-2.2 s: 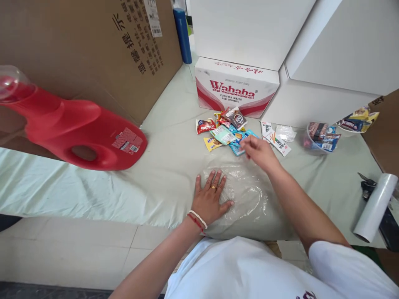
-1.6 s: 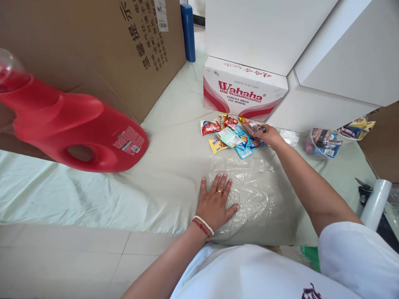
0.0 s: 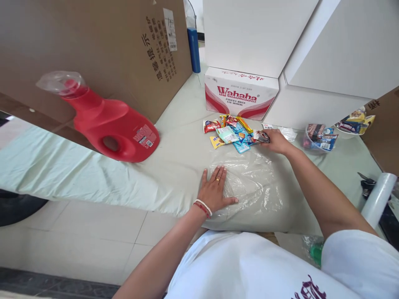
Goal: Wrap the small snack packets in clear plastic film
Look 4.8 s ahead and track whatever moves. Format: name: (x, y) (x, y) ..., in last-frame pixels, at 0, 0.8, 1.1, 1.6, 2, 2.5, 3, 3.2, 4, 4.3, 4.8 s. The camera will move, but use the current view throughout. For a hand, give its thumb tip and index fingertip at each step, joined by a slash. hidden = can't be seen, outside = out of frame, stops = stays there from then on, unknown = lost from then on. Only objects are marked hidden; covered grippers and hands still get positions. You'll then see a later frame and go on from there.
brown and white snack packet: hidden (246, 171) (241, 176) (244, 176) (244, 176) (244, 176) (238, 176) (245, 174) (248, 176) (242, 175) (239, 176)
clear plastic film sheet: (248, 189) (248, 189) (248, 189) (241, 187) (242, 178) (241, 171) (242, 171) (243, 168) (242, 171) (240, 173) (233, 176)
left hand: (238, 200)/(226, 169) (234, 199)/(225, 170) (230, 195)/(222, 170) (220, 216)/(227, 202) (217, 194)/(220, 196) (220, 166)/(215, 171) (210, 170)/(212, 169) (239, 182)/(245, 175) (241, 179)/(249, 173) (240, 181)/(242, 181) unknown

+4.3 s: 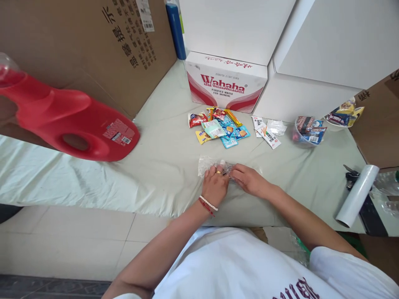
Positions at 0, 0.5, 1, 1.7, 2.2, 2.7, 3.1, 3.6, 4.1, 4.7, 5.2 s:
brown and white snack packet: (229, 172) (226, 172) (227, 173) (229, 171) (219, 169) (221, 170) (246, 173) (326, 128) (324, 130) (321, 131) (321, 131)
clear plastic film sheet: (228, 169) (221, 172) (233, 171) (238, 171) (219, 169) (221, 170) (246, 173) (326, 128) (324, 130) (321, 131) (321, 131)
clear plastic film sheet: (276, 127) (276, 127) (276, 127) (276, 127) (276, 127) (276, 127) (276, 127) (276, 127) (276, 127) (276, 127) (268, 140)
right hand: (232, 177)/(232, 183) (230, 183)/(220, 184) (231, 184)/(221, 187) (249, 169)/(250, 171) (222, 166)/(221, 169) (228, 173)/(223, 164) (259, 175)/(255, 172) (337, 123)/(332, 120) unknown

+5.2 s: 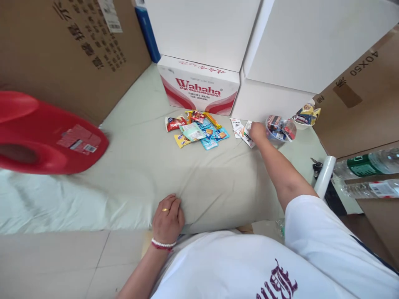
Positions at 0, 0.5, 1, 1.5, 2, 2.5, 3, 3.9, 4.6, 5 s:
clear plastic film sheet: (245, 139) (236, 156) (224, 178) (211, 180) (209, 199) (206, 210) (214, 198) (214, 190) (215, 190) (219, 192)
left hand: (177, 206)/(183, 201) (177, 207)/(184, 201) (189, 197)/(193, 191) (202, 183)/(203, 187) (198, 191)/(194, 195) (197, 214)/(199, 208) (206, 198)/(204, 195) (204, 190)/(202, 187) (210, 182)/(205, 187) (217, 189)/(210, 191)

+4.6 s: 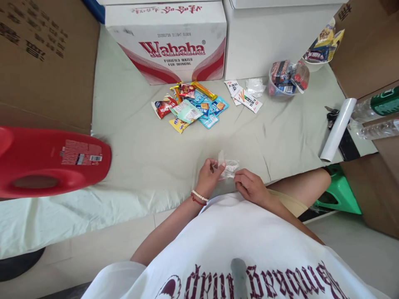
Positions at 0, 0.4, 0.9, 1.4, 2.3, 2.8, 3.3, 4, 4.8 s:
clear plastic film sheet: (228, 167) (233, 168) (227, 159) (225, 175) (229, 166) (217, 155) (214, 163) (208, 159) (204, 156)
left hand: (222, 161)/(218, 165) (231, 166)/(224, 168) (224, 168)/(217, 170) (219, 166)/(215, 166) (206, 158)/(207, 163) (197, 159)/(201, 164) (192, 157)/(197, 163) (187, 158)/(194, 163) (176, 157)/(181, 165)
right hand: (238, 182)/(233, 184) (247, 179)/(244, 179) (251, 181)/(248, 181) (235, 173)/(234, 171) (260, 149)/(262, 145) (220, 161)/(227, 166) (224, 152)/(227, 156) (214, 150)/(220, 154) (226, 135)/(230, 135)

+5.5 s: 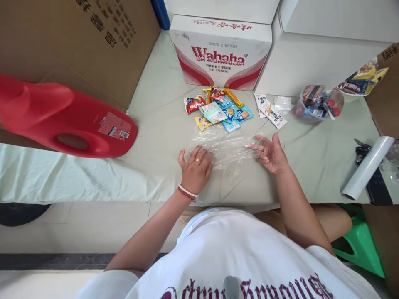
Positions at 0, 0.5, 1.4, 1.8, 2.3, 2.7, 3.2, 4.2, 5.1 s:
clear plastic film sheet: (228, 153) (231, 163) (229, 166) (231, 169) stops
pale green snack packet: (213, 113) (213, 113) (213, 113) (209, 110) (240, 89) (253, 111) stops
yellow snack packet: (203, 122) (203, 122) (203, 122) (203, 122) (203, 122) (203, 122) (219, 82) (219, 88) (224, 162)
small red snack packet: (218, 96) (218, 96) (218, 96) (218, 96) (218, 96) (218, 96) (218, 96) (222, 92) (224, 131)
left hand: (210, 162)/(211, 154) (202, 166)/(205, 159) (212, 170)/(213, 155) stops
right hand: (268, 136)/(256, 141) (269, 152)/(264, 153) (235, 187)/(229, 180) (209, 117)/(218, 109) (241, 99)/(241, 93) (221, 120)/(213, 110) (216, 86)/(220, 88) (222, 99)/(224, 88) (230, 167)/(221, 153)

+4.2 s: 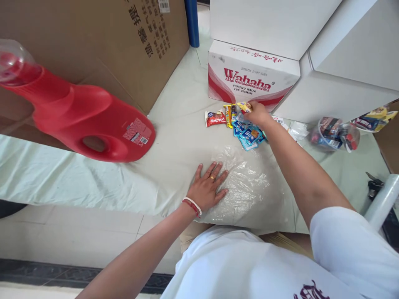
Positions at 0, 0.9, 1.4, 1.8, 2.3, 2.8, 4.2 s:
clear plastic film sheet: (242, 186) (242, 186) (244, 186) (244, 174) (244, 170) (240, 171) (237, 178)
yellow snack packet: (244, 107) (242, 180) (247, 181) (247, 181) (241, 178) (247, 179) (239, 180)
small red snack packet: (244, 110) (243, 148) (242, 172) hidden hidden hidden hidden
left hand: (227, 190)/(228, 172) (224, 189)/(227, 170) (217, 218)/(220, 210) (219, 173)/(215, 180) (218, 158)/(216, 161) (239, 182)/(249, 174) (229, 180)/(223, 180)
right hand: (244, 117)/(247, 106) (246, 186)/(239, 170) (276, 222)/(272, 224) (279, 179)/(278, 180) (248, 179)/(241, 174) (254, 162)/(247, 159) (244, 187)/(234, 186)

